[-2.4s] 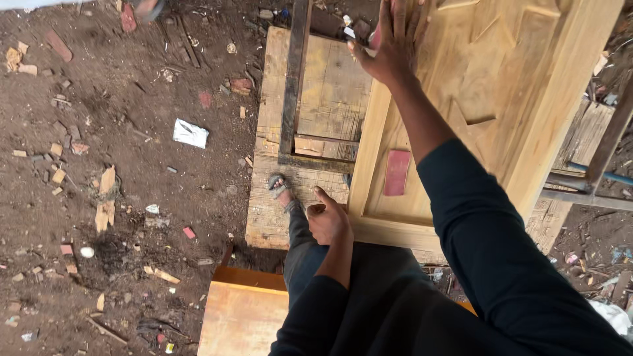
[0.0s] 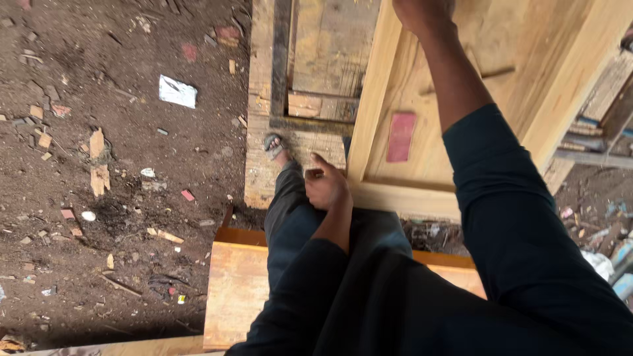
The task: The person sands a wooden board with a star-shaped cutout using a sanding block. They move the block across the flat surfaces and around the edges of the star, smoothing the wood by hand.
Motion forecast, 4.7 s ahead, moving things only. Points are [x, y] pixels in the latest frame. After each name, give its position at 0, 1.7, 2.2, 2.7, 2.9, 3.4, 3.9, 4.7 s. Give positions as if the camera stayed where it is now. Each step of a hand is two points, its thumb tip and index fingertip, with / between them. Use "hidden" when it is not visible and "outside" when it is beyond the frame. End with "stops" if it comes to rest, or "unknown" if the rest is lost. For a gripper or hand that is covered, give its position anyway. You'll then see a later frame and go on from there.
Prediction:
small red sanding block: hidden hidden hidden [369, 135] [368, 138] [377, 157] [464, 173] [523, 158]
left hand: [312, 156]/[324, 176] [312, 154]/[322, 172] [310, 151]/[323, 170] [312, 154]/[323, 169] [317, 157]/[330, 172] [338, 151]/[333, 150] [360, 158]/[341, 150] [346, 154]/[333, 160]

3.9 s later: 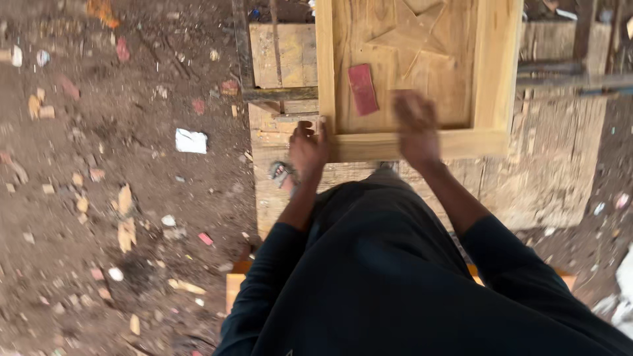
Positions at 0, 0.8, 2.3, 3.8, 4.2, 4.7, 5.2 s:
small red sanding block: [403, 100] [458, 84] [443, 103] hidden hidden hidden hidden
left hand: [321, 122]/[309, 126] [309, 120]/[306, 137] [387, 123]/[378, 84] [386, 107]/[371, 76] stops
right hand: [395, 127]/[389, 103] [428, 114]/[434, 87] [443, 119]/[439, 106] [412, 100]/[431, 76] [390, 102]/[416, 67] [393, 113]/[415, 77] [387, 114]/[411, 74]

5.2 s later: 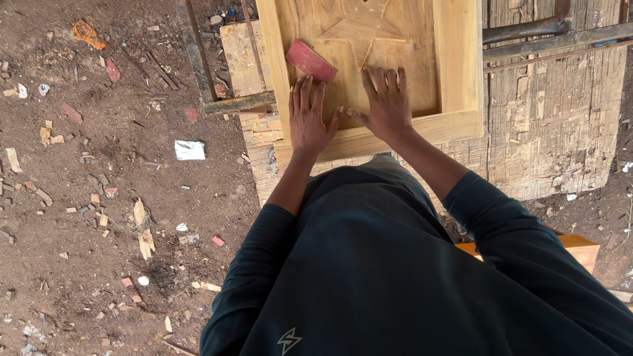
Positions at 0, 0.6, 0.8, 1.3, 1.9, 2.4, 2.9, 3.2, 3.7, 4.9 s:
small red sanding block: hidden [403, 106] [402, 101] [366, 64] hidden hidden hidden hidden hidden hidden
left hand: [339, 107]/[321, 83] [323, 110]/[296, 82] [323, 111]/[298, 84] [322, 112]/[298, 88] stops
right hand: [349, 113]/[366, 69] [394, 141]/[404, 107] [405, 122]/[402, 105] [367, 87]/[364, 55] [361, 55]/[363, 27] [366, 60]/[368, 29] [359, 69]/[371, 37] [370, 18]/outside [361, 16]/outside [360, 46]/[362, 14]

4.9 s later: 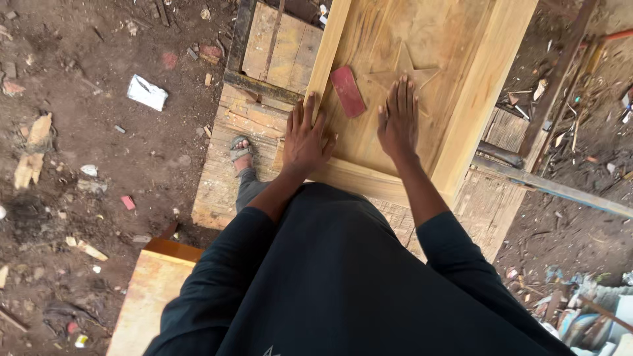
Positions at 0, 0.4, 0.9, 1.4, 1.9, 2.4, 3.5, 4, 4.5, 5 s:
small red sanding block: hidden hidden hidden hidden hidden hidden [404, 105] [407, 114] [402, 135] [408, 130]
right hand: [386, 98]/[400, 74] [384, 89]/[401, 67] [380, 92]/[396, 68] [389, 88]/[403, 63] [385, 91]/[400, 70] [384, 101]/[401, 79] [396, 117]/[405, 97] [404, 123]/[407, 103] [403, 150]/[403, 124] [408, 142]/[407, 119]

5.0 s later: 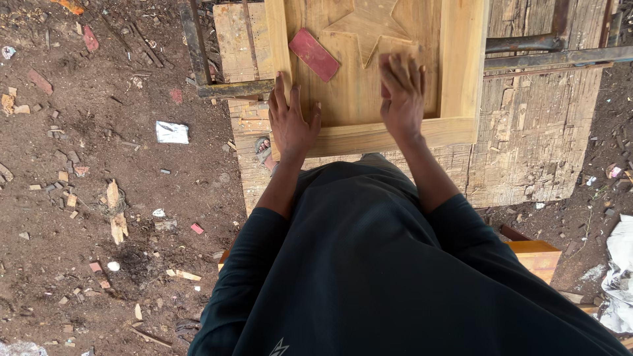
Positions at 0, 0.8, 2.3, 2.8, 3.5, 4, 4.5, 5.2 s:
small red sanding block: [387, 73] [376, 66] [356, 93] [384, 69] [396, 79] hidden hidden hidden
right hand: [392, 85]/[380, 63] [375, 72]/[380, 48] [353, 97]/[368, 68] [380, 83]/[380, 61] [382, 100]/[389, 74] [439, 111]/[443, 88] [446, 64]/[465, 36] [447, 69]/[462, 41]

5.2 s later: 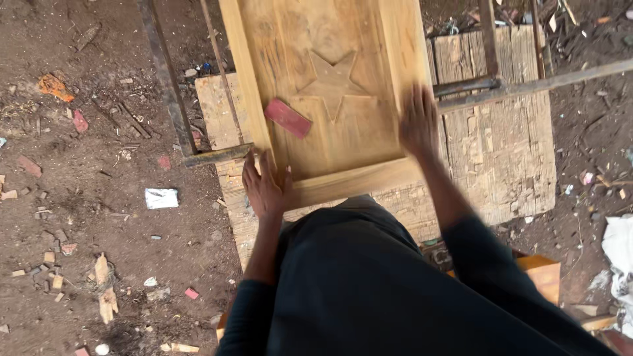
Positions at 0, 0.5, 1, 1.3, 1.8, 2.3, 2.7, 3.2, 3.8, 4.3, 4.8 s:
right hand: [404, 109]/[412, 85] [409, 83]/[419, 60] [403, 97]/[417, 75] [396, 149]/[407, 126] [392, 148]/[413, 120] [395, 129]/[407, 97] [392, 89]/[410, 61] [392, 79]/[404, 63] [403, 80]/[421, 53] [389, 114]/[412, 86] [398, 148]/[415, 112]

